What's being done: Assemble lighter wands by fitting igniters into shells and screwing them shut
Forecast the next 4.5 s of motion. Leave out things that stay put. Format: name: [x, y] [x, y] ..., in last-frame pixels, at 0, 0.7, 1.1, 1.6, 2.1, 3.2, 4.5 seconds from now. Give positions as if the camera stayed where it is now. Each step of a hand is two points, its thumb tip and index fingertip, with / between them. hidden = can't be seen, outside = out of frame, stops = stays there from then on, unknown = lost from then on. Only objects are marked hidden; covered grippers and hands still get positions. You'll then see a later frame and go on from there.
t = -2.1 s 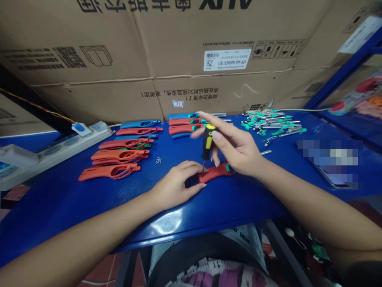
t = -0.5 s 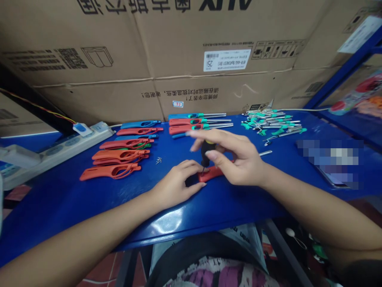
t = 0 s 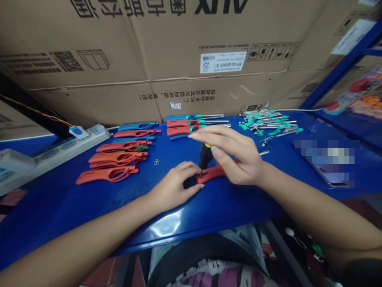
right hand: [211, 155]/[191, 142] [211, 145]/[191, 134] [205, 162]/[194, 145] [208, 154]/[185, 136] [200, 161]/[193, 141] [204, 161]/[185, 154] [210, 156]/[189, 140]

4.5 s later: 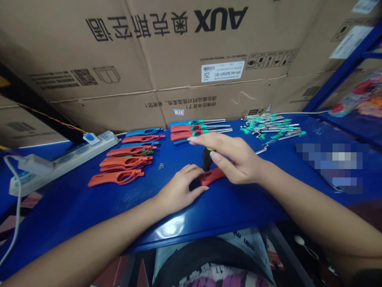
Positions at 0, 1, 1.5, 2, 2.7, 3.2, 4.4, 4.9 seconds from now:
black and yellow screwdriver: [207, 159] [204, 156] [207, 156] [200, 161] [203, 158] [237, 112] [244, 133] [242, 132]
assembled red lighter wand: [218, 173] [218, 173] [218, 175] [217, 173] [217, 174] [208, 166] [199, 144] [198, 144]
red lighter shell half: [130, 150] [130, 150] [130, 150] [130, 150] [130, 150] [130, 150] [130, 150] [132, 141]
red lighter shell half: [130, 153] [130, 153] [130, 153] [130, 153] [130, 153] [130, 153] [130, 153] [132, 142]
left hand: [209, 187]/[210, 176] [208, 187]/[211, 175] [208, 187]/[210, 174] [208, 187]/[210, 177] [208, 187]/[208, 177] [188, 173]/[193, 161] [183, 150]/[184, 147] [153, 145]/[148, 141]
right hand: [210, 159]/[191, 145] [208, 154]/[189, 140] [203, 164]/[194, 147] [208, 162]/[193, 147] [204, 166]/[193, 148] [236, 120]/[235, 102] [244, 139]/[237, 135] [240, 138]/[234, 126]

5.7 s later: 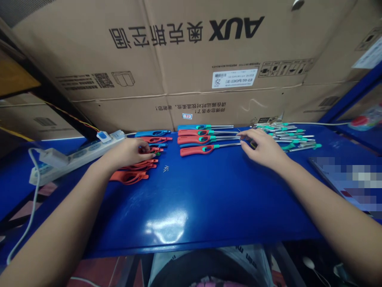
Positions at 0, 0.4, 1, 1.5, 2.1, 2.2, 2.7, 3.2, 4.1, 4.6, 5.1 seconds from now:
red lighter shell half: [146, 149] [147, 146] [210, 189] [210, 172] [220, 164] [219, 161] [215, 190] [212, 189] [210, 186] stops
red lighter shell half: [146, 151] [147, 148] [210, 194] [204, 185] [202, 186] [202, 180] [204, 172] stops
left hand: [157, 155]/[147, 157] [153, 150]/[146, 154] [213, 200]/[206, 199] [208, 189]/[210, 173] [187, 189]/[191, 178] [191, 187]/[192, 178] [199, 177]/[197, 167] [204, 199]/[205, 186] [200, 189]/[202, 182] stops
right hand: [242, 142]/[236, 138] [241, 143]/[235, 139] [215, 200]/[207, 190] [222, 176]/[220, 176] [232, 160]/[233, 161] [231, 159]/[233, 160] [224, 183]/[232, 183] [232, 153]/[235, 155] [276, 139]/[275, 138] [279, 131]/[276, 127] [285, 121]/[285, 126]

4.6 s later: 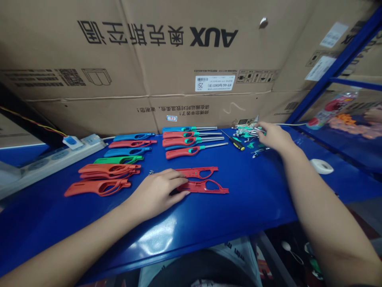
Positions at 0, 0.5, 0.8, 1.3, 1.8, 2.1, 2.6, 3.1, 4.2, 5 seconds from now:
red lighter shell half: [198, 187] [198, 186] [196, 186] [194, 185] [194, 186] [194, 186] [194, 185] [191, 186] stops
igniter with metal tube and wires: hidden hidden hidden hidden [263, 132] [264, 134] [261, 137] [230, 157] [201, 181] [199, 183]
left hand: [187, 191]/[189, 185] [187, 191]/[189, 185] [185, 191]/[184, 187] [184, 191]/[184, 188] [184, 190]/[184, 188] [184, 190]/[184, 188] [185, 191]/[184, 188] [183, 194]/[183, 183] [195, 189]/[195, 184] [194, 187]/[197, 185]
right hand: [256, 131]/[253, 128] [260, 122]/[261, 127] [251, 122]/[252, 129] [253, 132]/[257, 134] [254, 129]/[255, 130] [259, 118]/[260, 124] [253, 121]/[257, 124] [215, 144]/[217, 151] [206, 184]/[202, 184] [202, 190]/[201, 187]

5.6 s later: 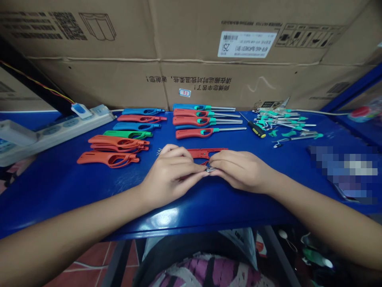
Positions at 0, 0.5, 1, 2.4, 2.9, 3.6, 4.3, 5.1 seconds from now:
igniter with metal tube and wires: [211, 169] [207, 165] [229, 153] [229, 171] stops
left hand: [207, 174]/[207, 173] [206, 172]/[207, 164] [200, 163]/[205, 156] [199, 167]/[204, 166] [200, 168]/[204, 166] [202, 166]/[205, 166] [198, 176]/[202, 166] [201, 173]/[207, 168]
right hand: [213, 174]/[211, 169] [224, 163]/[206, 163] [235, 154]/[225, 153] [231, 171]/[234, 173] [231, 169]/[233, 173] [229, 171]/[234, 171] [228, 172]/[235, 172] [230, 170]/[235, 170]

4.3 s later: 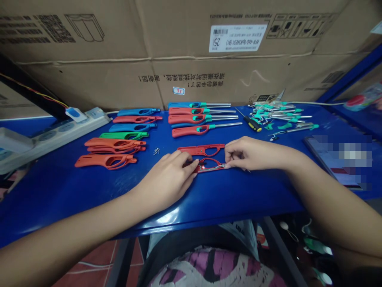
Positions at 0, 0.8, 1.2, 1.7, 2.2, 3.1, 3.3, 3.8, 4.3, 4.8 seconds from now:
igniter with metal tube and wires: [224, 165] [224, 164] [218, 165] [214, 165] [214, 164] [220, 163] [217, 164] stops
left hand: [195, 173]/[199, 163] [197, 170]/[204, 165] [197, 171]/[203, 165] [196, 171]/[203, 160] [199, 171]/[207, 163] [194, 171]/[204, 163] [194, 171]/[205, 163] [192, 172]/[207, 167] stops
right hand: [224, 167]/[231, 167] [227, 166]/[231, 165] [215, 162]/[214, 162] [210, 160]/[211, 163] [213, 167]/[209, 164] [213, 158]/[214, 155] [216, 165]/[215, 162] [220, 163]/[216, 166] stops

